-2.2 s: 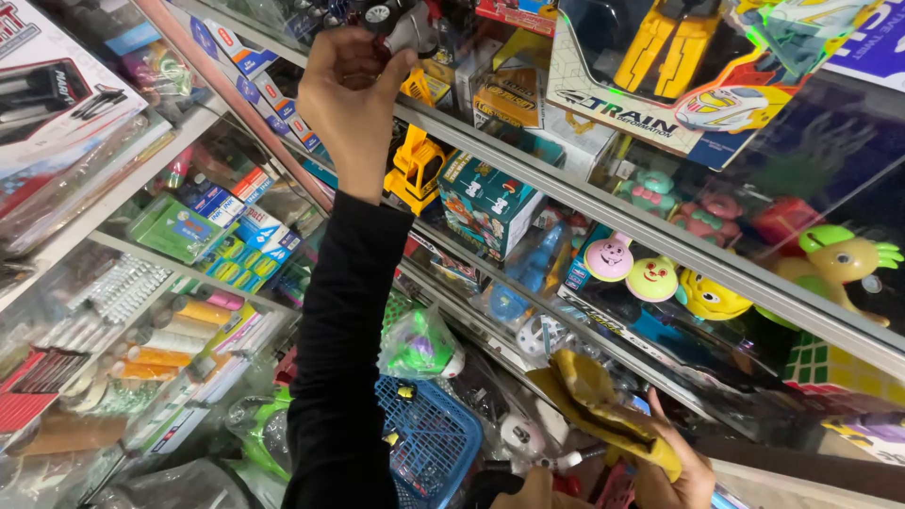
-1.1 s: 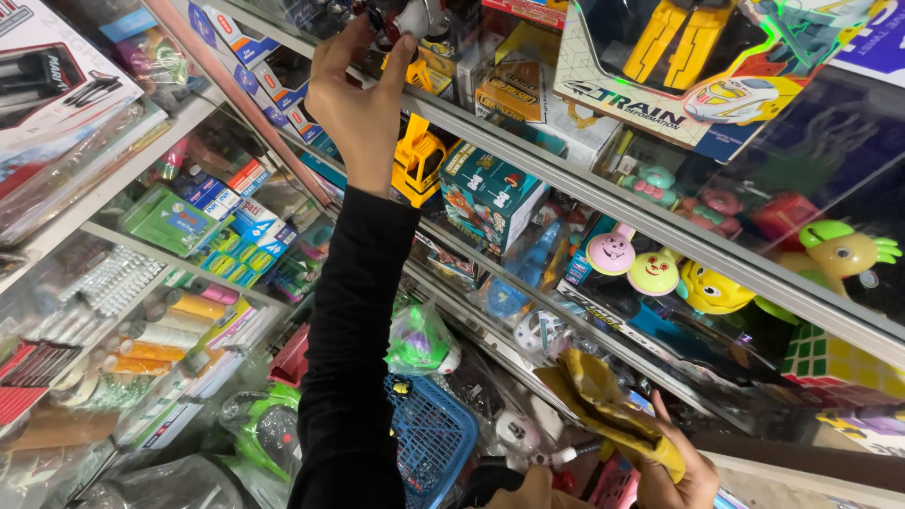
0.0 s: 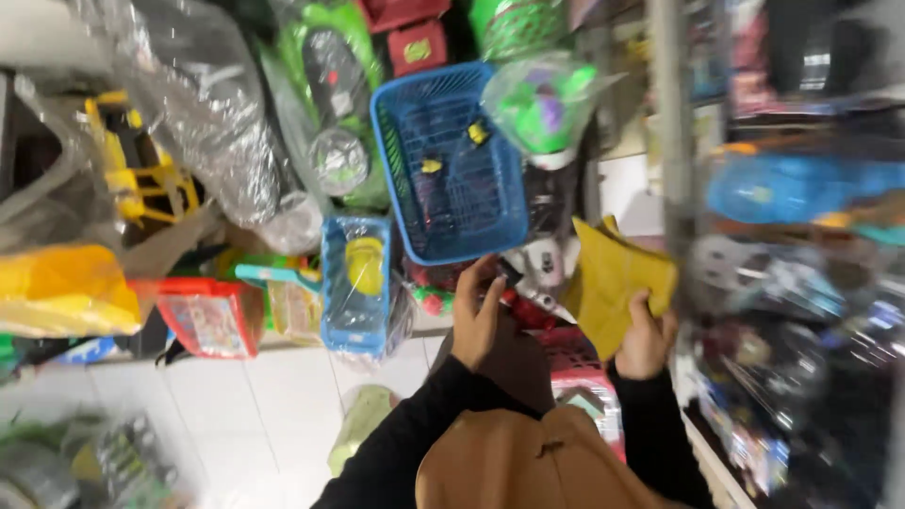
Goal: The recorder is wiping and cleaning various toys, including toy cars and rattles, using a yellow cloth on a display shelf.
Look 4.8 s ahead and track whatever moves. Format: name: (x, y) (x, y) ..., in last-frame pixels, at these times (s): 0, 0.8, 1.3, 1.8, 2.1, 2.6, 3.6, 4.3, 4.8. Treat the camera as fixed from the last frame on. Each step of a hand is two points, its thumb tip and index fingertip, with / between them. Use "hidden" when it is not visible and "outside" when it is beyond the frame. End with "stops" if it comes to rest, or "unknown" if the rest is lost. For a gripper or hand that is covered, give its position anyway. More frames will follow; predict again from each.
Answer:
yellow checked cloth: (617, 283) (598, 226) (614, 301) (726, 382) (664, 402) (697, 430) (708, 470) (761, 455) (736, 453)
white, yellow and black toy car: (431, 167) (463, 182) (537, 276) (669, 428) (645, 441) (679, 478) (680, 468) outside outside
left hand: (500, 279)/(490, 256) (481, 208)/(464, 177) (506, 252)/(541, 255) (648, 397)/(644, 368) (625, 398)/(616, 377) (658, 425)/(651, 381) (636, 403)/(642, 391) (711, 468)/(697, 436) (691, 446)/(678, 412)
right hand: (642, 290)/(641, 275) (614, 231)/(609, 221) (638, 313)/(635, 300) (751, 418)/(757, 395) (688, 430)/(673, 419) (709, 494)/(719, 477) outside outside/(816, 496) outside/(747, 498)

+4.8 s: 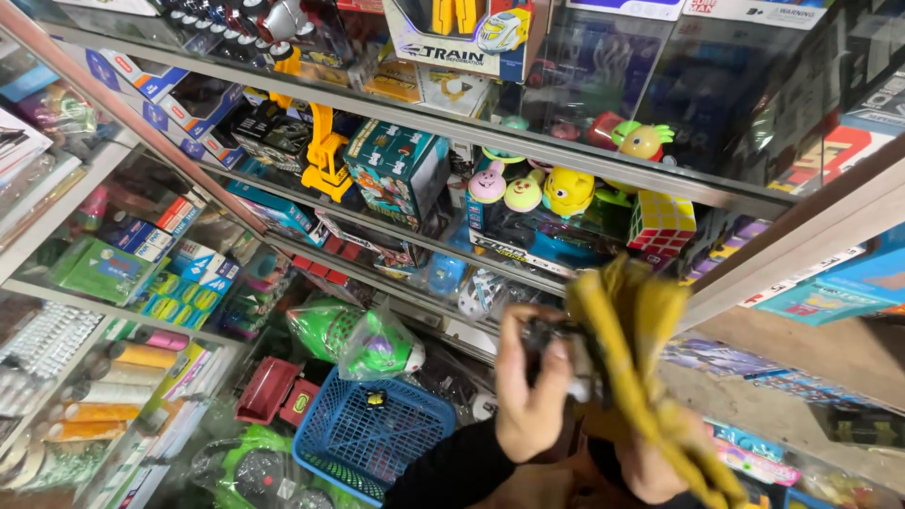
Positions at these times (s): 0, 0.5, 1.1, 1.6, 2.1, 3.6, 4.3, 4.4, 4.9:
yellow checked cloth: (639, 370) (651, 367) (658, 383) (686, 348) (618, 393) (637, 398) (665, 340) (660, 340) (646, 346)
white, yellow and black toy car: (563, 359) (564, 349) (551, 348) (592, 383) (519, 341) (544, 339) (589, 362) (585, 367) (582, 355)
left hand: (564, 345)/(553, 321) (557, 331)/(549, 313) (543, 327)/(538, 304) (585, 363)/(577, 339) (534, 332)/(526, 314) (540, 311)/(537, 297) (595, 386)/(582, 329) (598, 388)/(572, 341) (578, 348)/(570, 308)
right hand: (652, 420)/(655, 407) (631, 434)/(649, 415) (650, 488)/(656, 434) (658, 409)/(680, 384) (645, 432)/(650, 416) (645, 435)/(650, 421) (689, 384)/(705, 352) (680, 385)/(691, 354) (647, 403)/(665, 369)

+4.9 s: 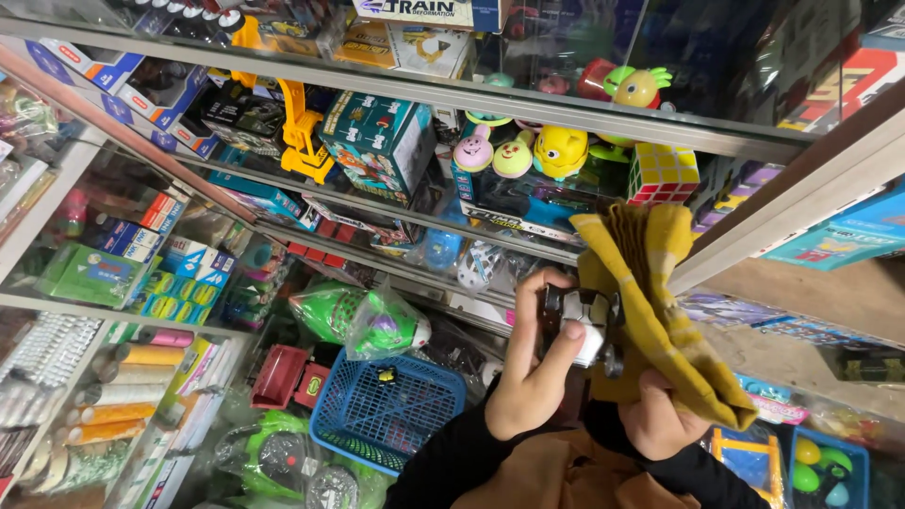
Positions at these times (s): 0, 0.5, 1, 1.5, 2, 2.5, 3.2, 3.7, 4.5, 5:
yellow checked cloth: (651, 311) (616, 334) (639, 313) (599, 359) (659, 314) (623, 327) (619, 358) (665, 314) (637, 307) (654, 309)
white, yellow and black toy car: (583, 329) (538, 309) (577, 342) (517, 311) (572, 332) (552, 316) (525, 290) (551, 327) (574, 329) (587, 331)
left hand: (578, 323)/(568, 281) (534, 299)/(524, 273) (560, 324)/(552, 298) (541, 312)/(531, 286) (563, 322)/(551, 296) (559, 308)/(549, 281) (526, 288)/(512, 263) (536, 314)/(523, 290) (565, 315)/(554, 291) (566, 309)/(556, 287)
right hand: (653, 368)/(671, 333) (638, 379)/(652, 360) (637, 362)/(645, 343) (650, 388)/(640, 345) (667, 366)/(674, 328) (643, 399)/(659, 366) (654, 404)/(663, 381) (687, 350)/(711, 310) (655, 347)/(677, 310) (655, 362)/(681, 328)

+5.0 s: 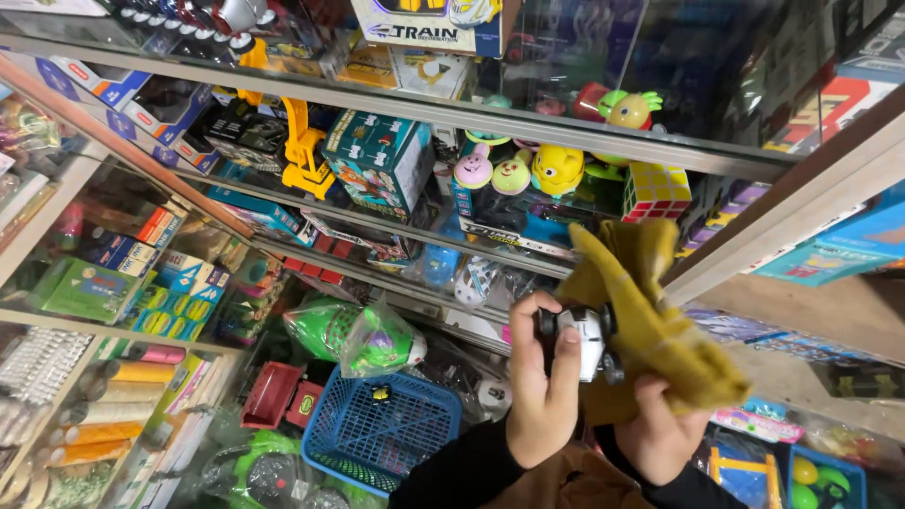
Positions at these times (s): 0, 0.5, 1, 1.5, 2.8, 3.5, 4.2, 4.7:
yellow checked cloth: (648, 322) (622, 358) (634, 341) (640, 315) (680, 308) (591, 326) (573, 380) (708, 318)
white, yellow and black toy car: (581, 344) (534, 308) (550, 331) (580, 362) (537, 324) hidden hidden (568, 339)
left hand: (560, 323)/(550, 301) (528, 295)/(517, 276) (538, 318)/(525, 296) (563, 340)/(550, 318) (486, 307)/(509, 265) (549, 323)/(572, 298) (532, 354)/(560, 333) (527, 295)/(577, 301)
right hand: (650, 375)/(674, 341) (644, 399)/(660, 370) (637, 403)/(652, 371) (647, 368)/(674, 336) (728, 337)/(722, 292) (607, 379)/(603, 329) (588, 421)/(566, 387) (776, 350)/(780, 295)

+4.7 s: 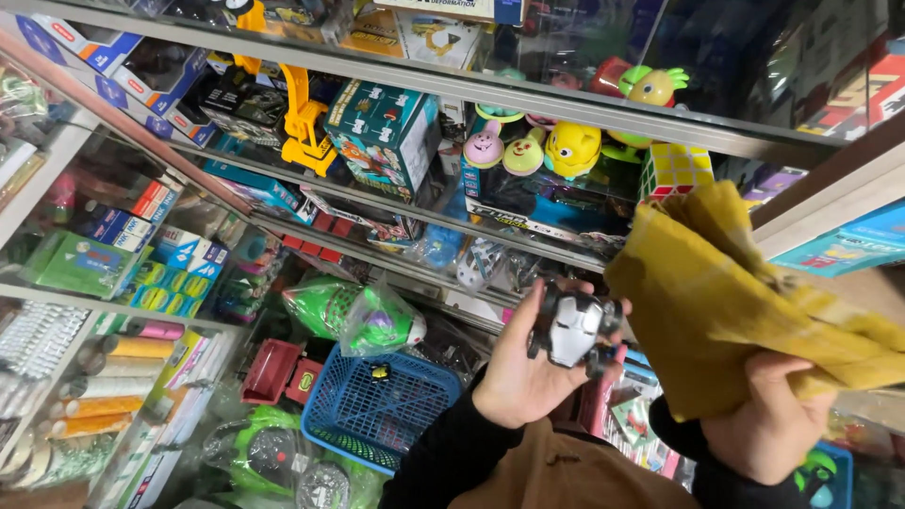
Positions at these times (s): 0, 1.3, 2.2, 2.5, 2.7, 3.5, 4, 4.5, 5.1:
yellow checked cloth: (721, 308) (587, 356) (582, 347) (582, 350) (583, 367) (573, 361) (580, 372) (704, 336) (668, 339)
white, yellow and black toy car: (574, 327) hidden hidden hidden (551, 278) hidden hidden (573, 309) (583, 308)
left hand: (532, 281)/(584, 288) (522, 269)/(576, 267) (528, 296)/(568, 286) (523, 284)/(582, 277) (515, 254)/(584, 261) (532, 318)/(573, 303) (508, 283)/(590, 278) (546, 279)/(579, 267) (590, 305)/(584, 267)
right hand: (793, 344)/(798, 286) (607, 423)/(594, 380) (591, 410)/(604, 356) (596, 402)/(602, 365) (619, 431)/(598, 395) (590, 420)/(570, 376) (598, 424)/(575, 387) (760, 357)/(759, 313) (707, 369)/(724, 325)

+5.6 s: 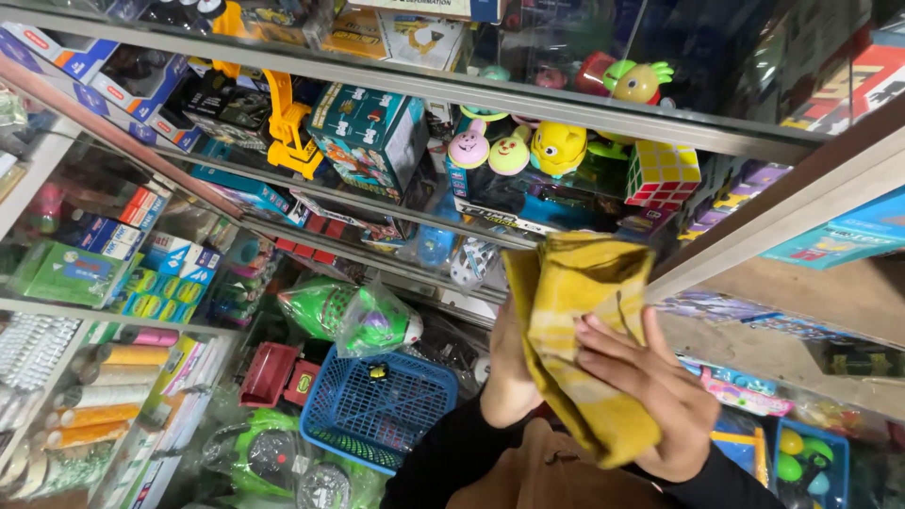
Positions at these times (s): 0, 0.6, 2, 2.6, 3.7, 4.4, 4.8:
yellow checked cloth: (580, 336) (583, 352) (576, 345) (567, 325) (540, 326) (551, 324) (553, 326)
white, yellow and black toy car: hidden hidden hidden hidden (148, 113) outside (192, 2)
left hand: (524, 300)/(560, 283) (562, 343)/(559, 292) (489, 268)/(549, 268) (523, 317)/(546, 283) (189, 117)/(157, 97) (205, 13)/(157, 7) (202, 14)/(154, 16)
right hand: (583, 402)/(594, 345) (595, 406)/(585, 363) (574, 405)/(575, 363) (572, 375)/(573, 326) (565, 330)/(556, 319) (574, 328)/(568, 310) (576, 330)/(570, 311)

